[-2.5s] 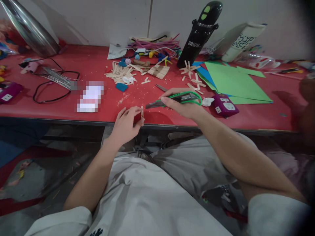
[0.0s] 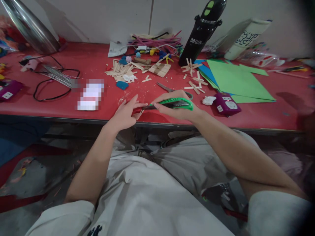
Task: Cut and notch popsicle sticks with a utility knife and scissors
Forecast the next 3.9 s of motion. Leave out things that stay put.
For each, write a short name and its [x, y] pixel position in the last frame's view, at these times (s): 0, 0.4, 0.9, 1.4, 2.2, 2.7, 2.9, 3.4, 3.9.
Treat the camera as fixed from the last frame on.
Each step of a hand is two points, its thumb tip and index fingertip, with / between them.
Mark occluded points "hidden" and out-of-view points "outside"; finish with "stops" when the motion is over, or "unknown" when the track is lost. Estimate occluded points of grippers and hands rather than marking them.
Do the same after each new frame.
green utility knife: [171, 104] [168, 110] [168, 96] [171, 101] [167, 95] [174, 94] [175, 95] [174, 98] [171, 104]
notched popsicle stick: [140, 114] [141, 113] [140, 113] [140, 112] [140, 113] [143, 112] [146, 110] stops
left hand: [139, 115]/[141, 95] [139, 114]/[141, 95] [138, 115]/[140, 95] [139, 114]/[140, 95] [138, 115]/[140, 95] [141, 115]/[141, 95] [149, 117]/[144, 96] [155, 117]/[147, 95] [154, 116]/[146, 97]
right hand: [155, 107]/[153, 108] [152, 113]/[148, 115] [156, 95]/[157, 99] [156, 104]/[154, 106] [153, 97]/[154, 101] [159, 94]/[160, 98] [160, 95]/[162, 100] [159, 98]/[163, 104] [157, 105]/[160, 110]

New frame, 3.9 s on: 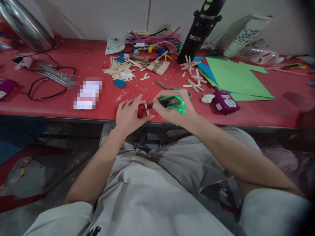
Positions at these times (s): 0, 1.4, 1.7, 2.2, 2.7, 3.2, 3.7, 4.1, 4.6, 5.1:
green utility knife: [169, 103] [174, 96] [173, 91] [173, 90] [173, 97] [176, 92] [173, 96] [168, 97] [171, 95] [172, 97]
left hand: [152, 115]/[144, 96] [147, 115]/[144, 96] [147, 115]/[143, 96] [147, 116]/[142, 95] [147, 115]/[143, 94] [146, 115]/[140, 95] [146, 115]/[142, 95] [146, 115]/[144, 95] [150, 115]/[144, 95] [155, 114]/[145, 98]
right hand: [155, 104]/[158, 109] [158, 102]/[156, 103] [157, 99]/[157, 100] [156, 101]/[156, 103] [155, 101]/[155, 102] [158, 97]/[158, 99] [156, 102]/[155, 104] [151, 105]/[152, 108] [154, 98]/[158, 104] [157, 99]/[159, 104]

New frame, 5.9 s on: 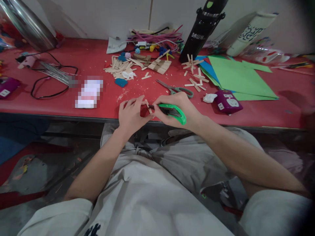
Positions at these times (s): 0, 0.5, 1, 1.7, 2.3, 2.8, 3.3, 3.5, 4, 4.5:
green utility knife: [170, 111] [192, 94] [182, 99] [178, 111] [173, 117] [174, 111] [177, 109] [177, 108] [178, 105] [177, 99]
left hand: [151, 113]/[145, 97] [155, 114]/[146, 96] [154, 114]/[147, 92] [152, 113]/[144, 94] [151, 113]/[144, 94] [152, 113]/[145, 94] [149, 113]/[149, 98] [148, 112]/[149, 98] [148, 112]/[149, 98] [148, 113]/[151, 101]
right hand: [156, 109]/[157, 112] [172, 91]/[170, 97] [165, 97]/[164, 102] [160, 107]/[161, 112] [156, 110]/[156, 113] [158, 108]/[158, 113] [161, 106]/[162, 111] [161, 106]/[161, 110] [160, 106]/[159, 110] [160, 104]/[160, 107]

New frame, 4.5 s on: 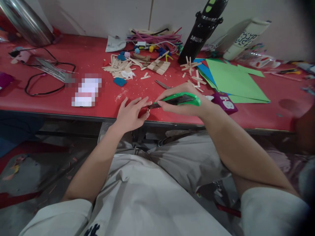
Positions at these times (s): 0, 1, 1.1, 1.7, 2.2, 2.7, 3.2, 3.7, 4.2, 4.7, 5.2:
green utility knife: [176, 100] [173, 89] [174, 89] [177, 93] [177, 96] [177, 102] [169, 114] [175, 112] [171, 118] [175, 113] [178, 109]
left hand: [147, 113]/[149, 101] [147, 113]/[147, 98] [147, 113]/[147, 99] [145, 113]/[147, 96] [145, 113]/[144, 95] stops
right hand: [159, 105]/[159, 107] [160, 91]/[161, 95] [162, 90]/[163, 95] [159, 96]/[159, 100] [158, 98]/[158, 102] [157, 101]/[156, 105] [153, 110]/[154, 113] [158, 108]/[159, 113] [155, 111]/[157, 116] [157, 108]/[158, 112] [161, 104]/[162, 109]

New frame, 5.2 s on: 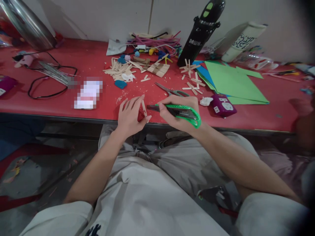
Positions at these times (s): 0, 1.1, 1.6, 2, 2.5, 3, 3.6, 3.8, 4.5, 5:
green utility knife: [178, 111] [162, 98] [175, 98] stops
notched popsicle stick: [144, 108] [139, 83] [157, 88] [168, 80] [160, 87] [169, 81] [173, 81] [175, 83] [185, 85] [179, 80]
left hand: [149, 116]/[144, 97] [139, 86]/[134, 98] [157, 90]/[149, 98] [138, 79]/[135, 83] [157, 84]/[153, 82] [166, 91]/[158, 100] [167, 87]/[156, 101] [169, 88]/[156, 102] [178, 94]/[164, 108] [172, 91]/[159, 105]
right hand: [161, 106]/[162, 111] [162, 96]/[152, 92] [160, 79]/[161, 91] [180, 71]/[177, 83] [171, 79]/[168, 86] [165, 87]/[163, 89] [170, 87]/[167, 89] [173, 89]/[170, 91] [178, 96]/[178, 95] [183, 84]/[180, 89]

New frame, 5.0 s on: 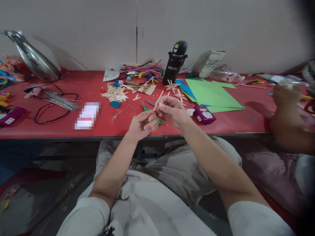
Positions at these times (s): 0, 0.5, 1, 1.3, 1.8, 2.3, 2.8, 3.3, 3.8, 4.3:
notched popsicle stick: [158, 102] [152, 102] [158, 101] [151, 104] [144, 109] [146, 112] [147, 114] [147, 114] [153, 104] [155, 103]
left hand: [154, 109]/[147, 120] [148, 110]/[146, 120] [156, 105]/[155, 121] [149, 102]/[146, 115] [143, 99]/[138, 114] [147, 103]/[137, 115] [148, 106]/[138, 117] [146, 105]/[136, 117] [140, 101]/[134, 96] [127, 98]/[144, 93]
right hand: [159, 106]/[161, 108] [155, 107]/[150, 99] [158, 103]/[158, 90] [156, 102]/[158, 101] [149, 112]/[152, 115] [148, 115]/[150, 119] [149, 119]/[151, 123] [149, 117]/[151, 122] [153, 107]/[155, 112] [155, 102]/[157, 110]

